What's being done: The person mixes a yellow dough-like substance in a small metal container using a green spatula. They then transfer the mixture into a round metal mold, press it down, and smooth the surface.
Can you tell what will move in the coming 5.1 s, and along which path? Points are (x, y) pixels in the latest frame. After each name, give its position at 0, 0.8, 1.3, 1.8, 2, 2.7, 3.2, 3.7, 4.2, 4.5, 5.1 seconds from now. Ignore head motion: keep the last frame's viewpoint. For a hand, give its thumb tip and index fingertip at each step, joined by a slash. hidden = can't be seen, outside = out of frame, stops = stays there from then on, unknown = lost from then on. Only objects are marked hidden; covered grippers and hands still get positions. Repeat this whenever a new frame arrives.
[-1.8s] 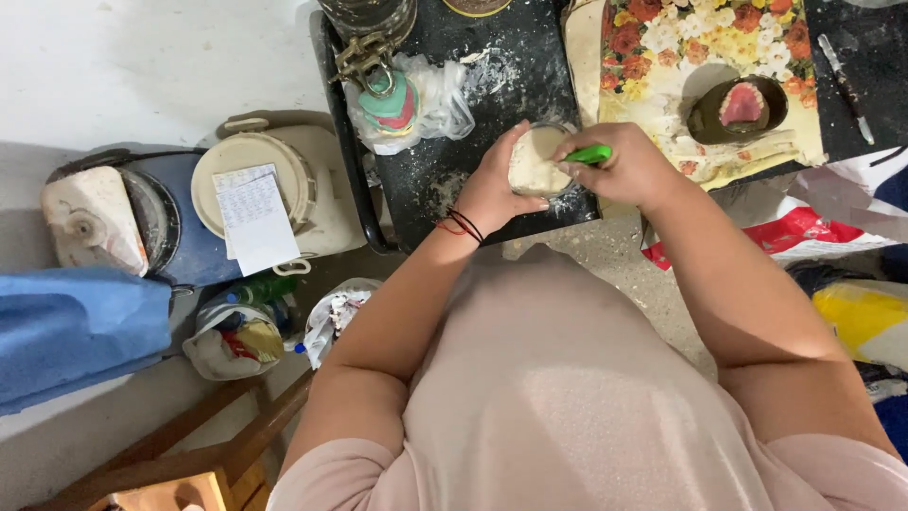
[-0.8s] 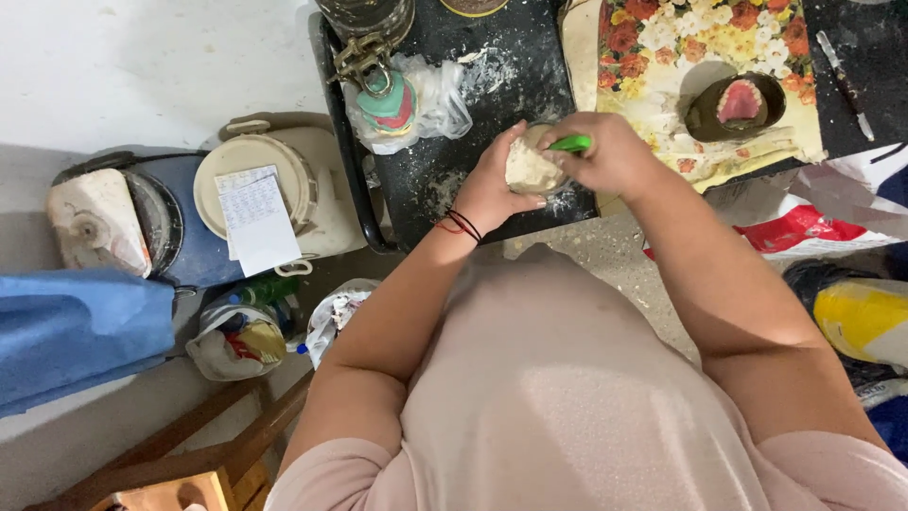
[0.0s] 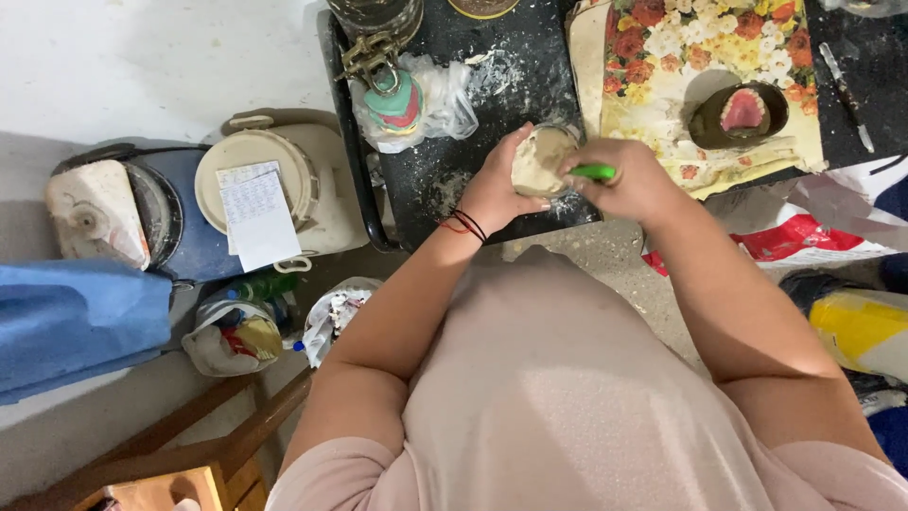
small metal mixing bowl: (545, 159) (543, 159) (545, 159) (546, 159) (543, 158) (541, 155) (560, 167) (548, 144) (558, 149) (557, 142) (583, 148)
green spatula: (586, 172) (567, 165) (570, 179) (588, 167) (557, 166) (583, 140) (550, 121) (584, 129) (587, 143) (566, 148) hidden
left hand: (547, 207)/(527, 130) (548, 207)/(529, 133) (548, 204)/(530, 131) (549, 205)/(529, 128) (549, 204)/(531, 128) (515, 184)/(518, 105) (532, 134)/(560, 111) (512, 116)/(550, 102) (515, 123)/(558, 110) (516, 123)/(545, 99) (543, 127)/(571, 103)
right hand: (566, 185)/(561, 172) (548, 177)/(542, 168) (553, 195)/(548, 181) (566, 179)/(560, 170) (536, 185)/(534, 167) (606, 130)/(590, 127) (572, 89)/(588, 107) (643, 131)/(630, 120) (623, 135)/(623, 129) (612, 144)/(609, 157) (647, 138)/(656, 152)

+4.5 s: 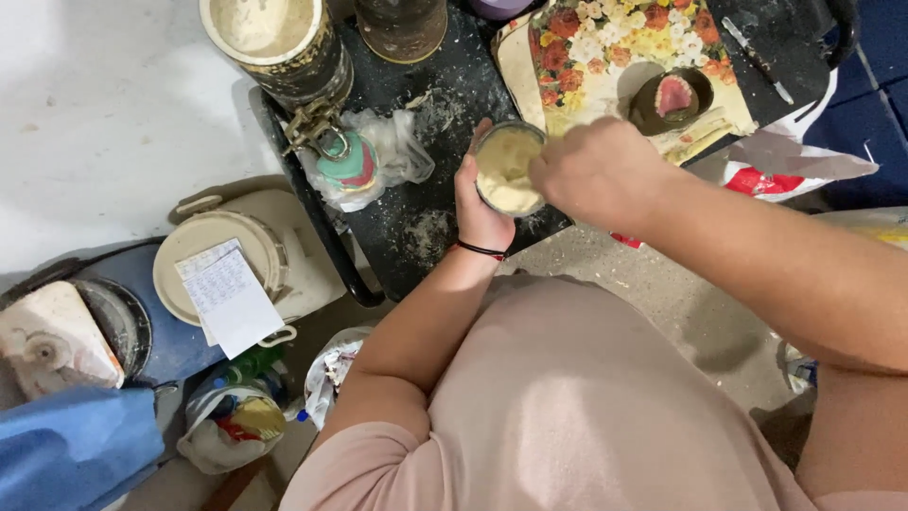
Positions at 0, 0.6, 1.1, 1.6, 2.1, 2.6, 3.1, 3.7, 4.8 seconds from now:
small metal mixing bowl: (512, 169) (538, 169) (564, 176) (566, 175) (538, 162) (525, 159) (545, 150) (573, 160) (559, 165)
green spatula: (526, 180) hidden hidden (598, 157) (566, 146) hidden hidden (637, 145) (647, 127)
left hand: (470, 161)/(490, 130) (496, 158)/(515, 129) (520, 176)/(547, 147) (521, 167)/(540, 142) (491, 158)/(507, 133) (476, 161)/(506, 132) (499, 150)/(513, 122) (521, 152)/(544, 131) (508, 164)/(537, 132)
right hand: (568, 168)/(568, 181) (597, 151)/(609, 162) (616, 149)/(633, 159) (614, 149)/(637, 155) (591, 132)/(613, 133) (602, 143)/(602, 137) (614, 133)/(622, 137) (682, 135)/(658, 140) (689, 130)/(668, 109)

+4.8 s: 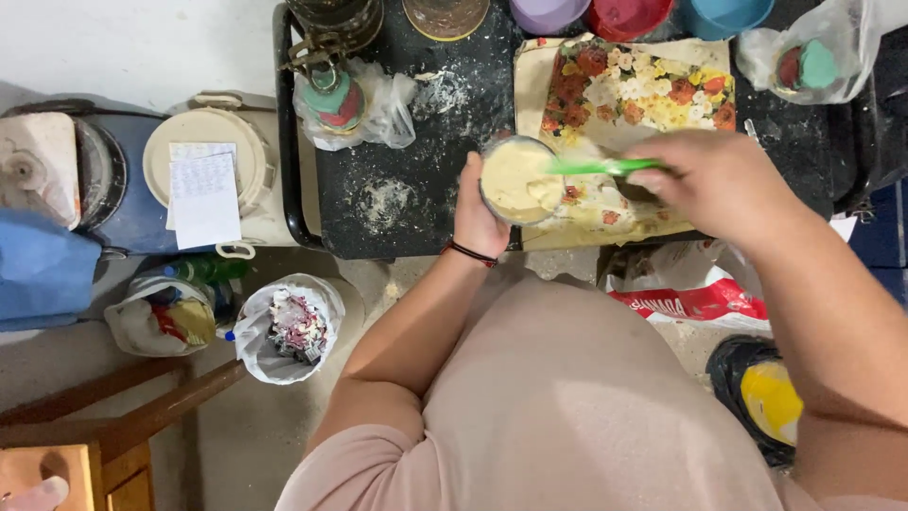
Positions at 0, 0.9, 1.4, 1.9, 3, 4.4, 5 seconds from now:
small metal mixing bowl: (521, 180) (537, 172) (532, 169) (525, 167) (533, 169) (551, 176) (554, 177)
green spatula: (596, 166) (572, 155) (556, 152) (556, 164) (566, 178) (570, 158) (576, 160)
left hand: (471, 157)/(514, 142) (496, 156)/(522, 134) (493, 158)/(513, 126) (479, 157)/(499, 123) (494, 156)/(512, 125) (514, 158)/(535, 131) (515, 158)/(538, 133)
right hand: (633, 185)/(619, 156) (627, 180)/(624, 163) (581, 152)/(598, 159) (604, 164)/(611, 181) (602, 167)/(611, 190) (615, 157)/(620, 180) (617, 169)/(625, 184)

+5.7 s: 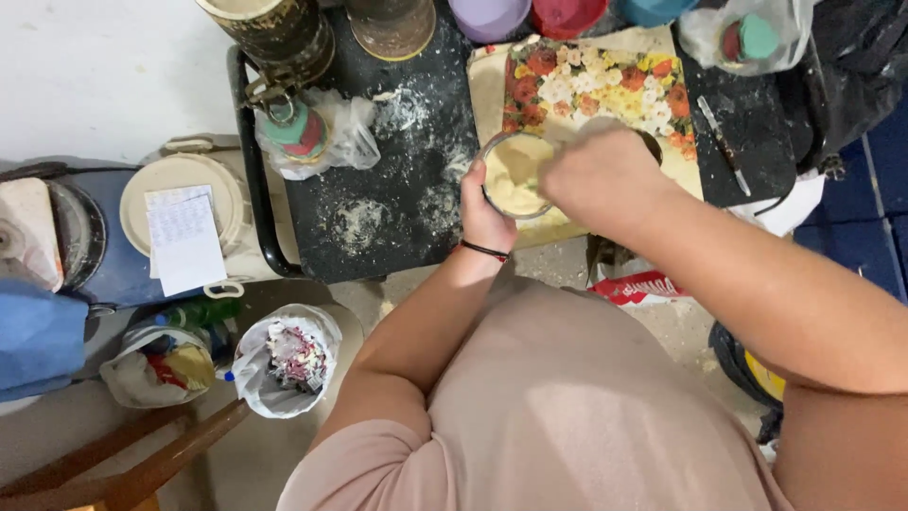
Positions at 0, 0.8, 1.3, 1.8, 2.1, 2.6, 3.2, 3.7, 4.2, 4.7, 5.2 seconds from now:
small metal mixing bowl: (519, 175) (525, 170) (531, 166) (546, 169) (527, 163) (525, 171) (513, 180) (519, 176) (558, 192) (546, 170) (545, 168)
green spatula: (535, 185) (548, 179) (571, 169) (593, 158) (639, 177) (612, 196) (571, 199) (578, 200) (570, 153) (565, 155) (557, 188)
left hand: (482, 161)/(498, 137) (486, 157)/(503, 135) (489, 155)/(505, 133) (496, 145)/(529, 134) (479, 144)/(518, 130) (478, 145)/(511, 130) (476, 139)/(526, 140) (477, 141)/(524, 140) (535, 168)/(553, 147) (504, 151)/(519, 129) (502, 151)/(516, 131)
right hand: (575, 170)/(577, 192) (591, 169)/(593, 187) (600, 145)/(610, 169) (610, 165)/(591, 158) (666, 191)/(651, 171) (648, 199)/(634, 198) (580, 227)/(570, 216) (607, 216)/(593, 193) (630, 135)/(556, 121) (600, 165)/(612, 166) (599, 182)/(601, 194)

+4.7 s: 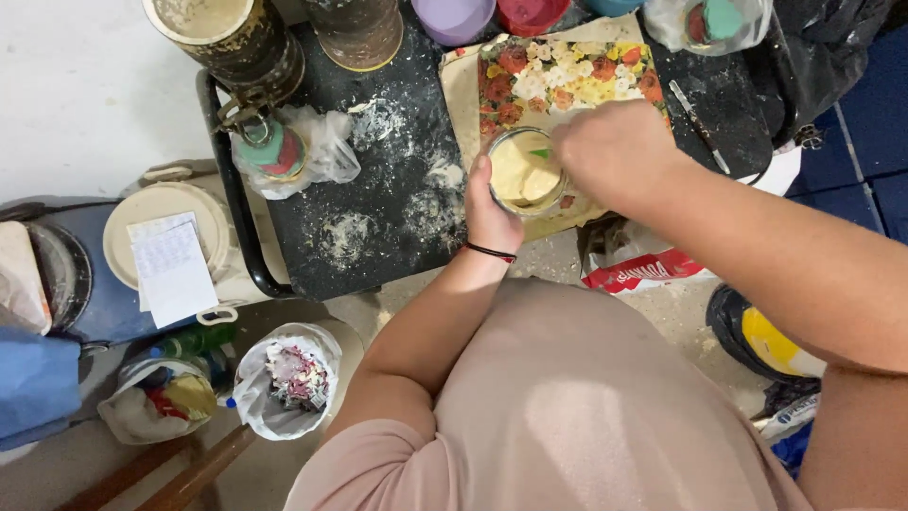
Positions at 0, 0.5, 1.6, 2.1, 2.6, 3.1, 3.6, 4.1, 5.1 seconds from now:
small metal mixing bowl: (526, 170) (526, 168) (541, 178) (551, 174) (553, 171) (567, 172) (567, 170) (567, 171) (565, 147)
green spatula: (543, 153) (539, 187) hidden (579, 164) (607, 179) (601, 189) (627, 168) (604, 169) (595, 175)
left hand: (483, 155)/(496, 131) (482, 155)/(494, 133) (503, 158)/(521, 143) (506, 154)/(528, 141) (500, 145)/(533, 138) (525, 141)/(549, 136) (525, 143)/(557, 127) (532, 149)/(538, 132) (521, 136)/(533, 123)
right hand: (579, 160)/(591, 161) (579, 177)/(582, 189) (605, 174)/(610, 194) (621, 146)/(627, 177) (636, 192)/(624, 181) (629, 198)/(617, 193) (678, 159)/(660, 146) (651, 199)/(663, 197) (617, 177)/(619, 181)

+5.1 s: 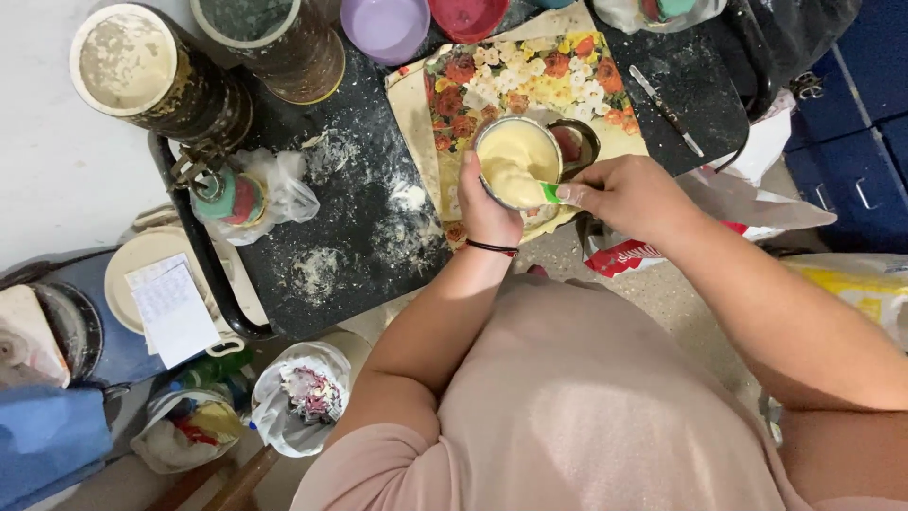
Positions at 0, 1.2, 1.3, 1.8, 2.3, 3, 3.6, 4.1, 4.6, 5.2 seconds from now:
small metal mixing bowl: (518, 160) (500, 159) (507, 157) (512, 141) (492, 144) (526, 153) (519, 138) (487, 146) (529, 150) (520, 142)
green spatula: (545, 192) (609, 136) (598, 138) (543, 173) (614, 132) (570, 140) (546, 167) (606, 145) (559, 138) (544, 179)
left hand: (469, 157)/(484, 138) (455, 150)/(471, 133) (459, 147)/(476, 130) (464, 133)/(481, 120) (441, 143)/(470, 133) (480, 135)/(497, 118) (468, 137)/(488, 118) (435, 142)/(466, 132) (486, 126)/(508, 108) (468, 138)/(487, 116)
right hand: (566, 193)/(572, 194) (626, 148)/(629, 132) (604, 147)/(605, 129) (566, 179)/(574, 177) (631, 137)/(633, 139) (591, 147)/(590, 132) (570, 174)/(567, 175) (615, 152)/(623, 138) (595, 135)/(584, 125) (562, 188)/(557, 183)

